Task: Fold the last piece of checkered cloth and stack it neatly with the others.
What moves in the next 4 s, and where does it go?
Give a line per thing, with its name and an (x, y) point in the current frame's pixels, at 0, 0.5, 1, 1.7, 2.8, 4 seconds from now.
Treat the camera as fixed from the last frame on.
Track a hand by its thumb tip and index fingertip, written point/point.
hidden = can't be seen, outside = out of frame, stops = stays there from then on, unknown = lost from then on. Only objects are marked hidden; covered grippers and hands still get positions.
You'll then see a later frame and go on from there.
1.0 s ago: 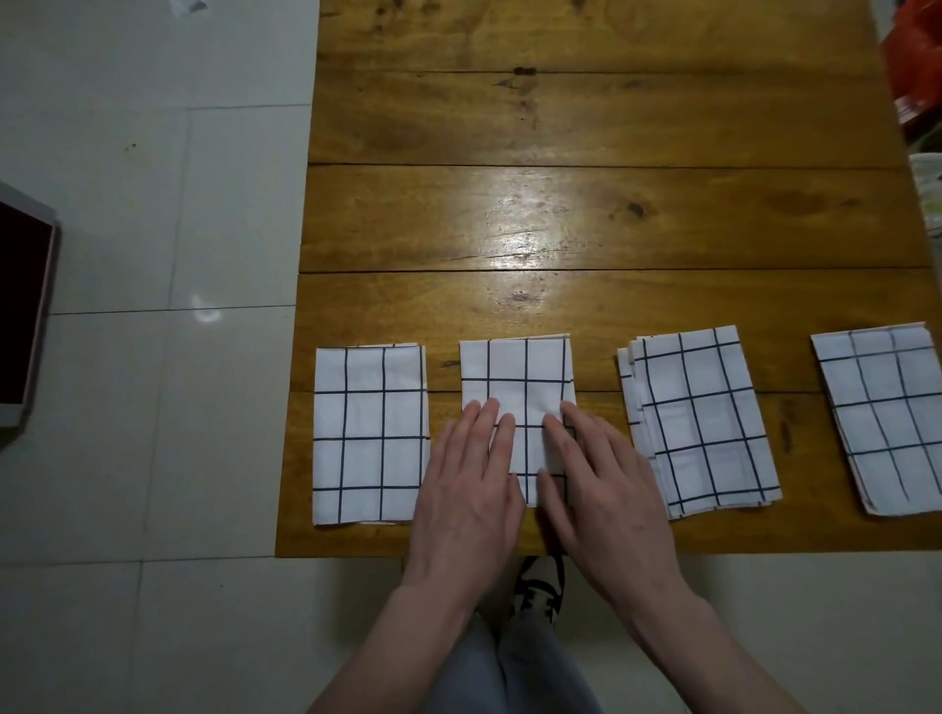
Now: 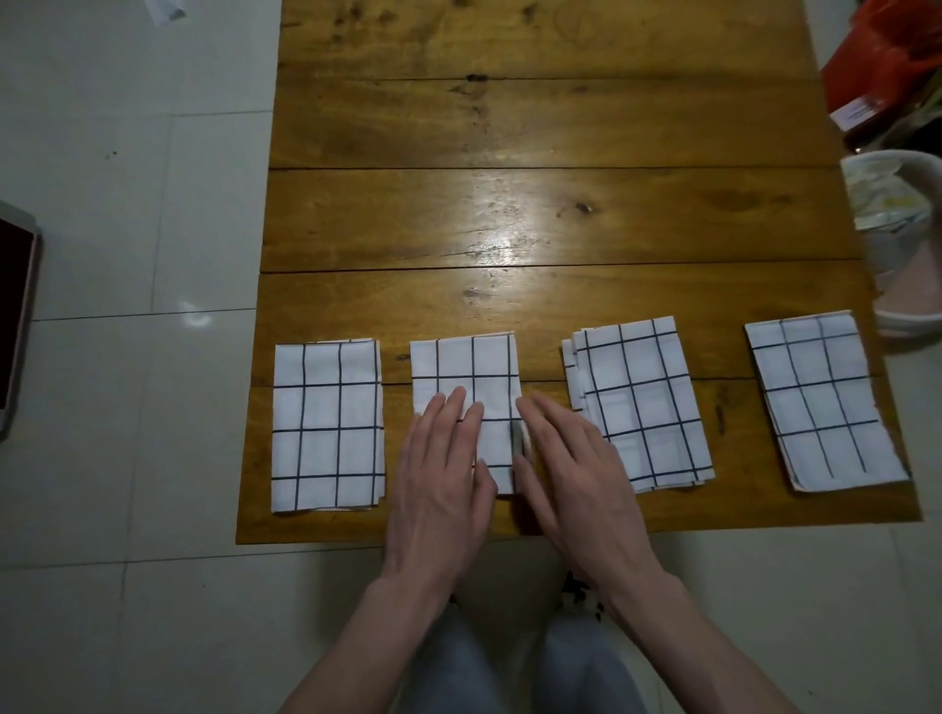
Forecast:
folded white checkered cloth: (640, 405) (633, 406) (617, 416) (606, 408) (619, 409) (619, 409)
folded white checkered cloth: (824, 400) (824, 400) (824, 400) (824, 400) (813, 403) (760, 409)
left hand: (476, 464)/(471, 404) (634, 450)/(619, 398) (614, 464)/(601, 410) (603, 460)/(592, 404) (807, 435)/(777, 385) (747, 449)/(734, 394)
right hand: (520, 457)/(528, 400) (676, 422)/(665, 373) (643, 443)/(647, 386) (635, 432)/(638, 377) (833, 400)/(830, 350) (775, 424)/(775, 367)

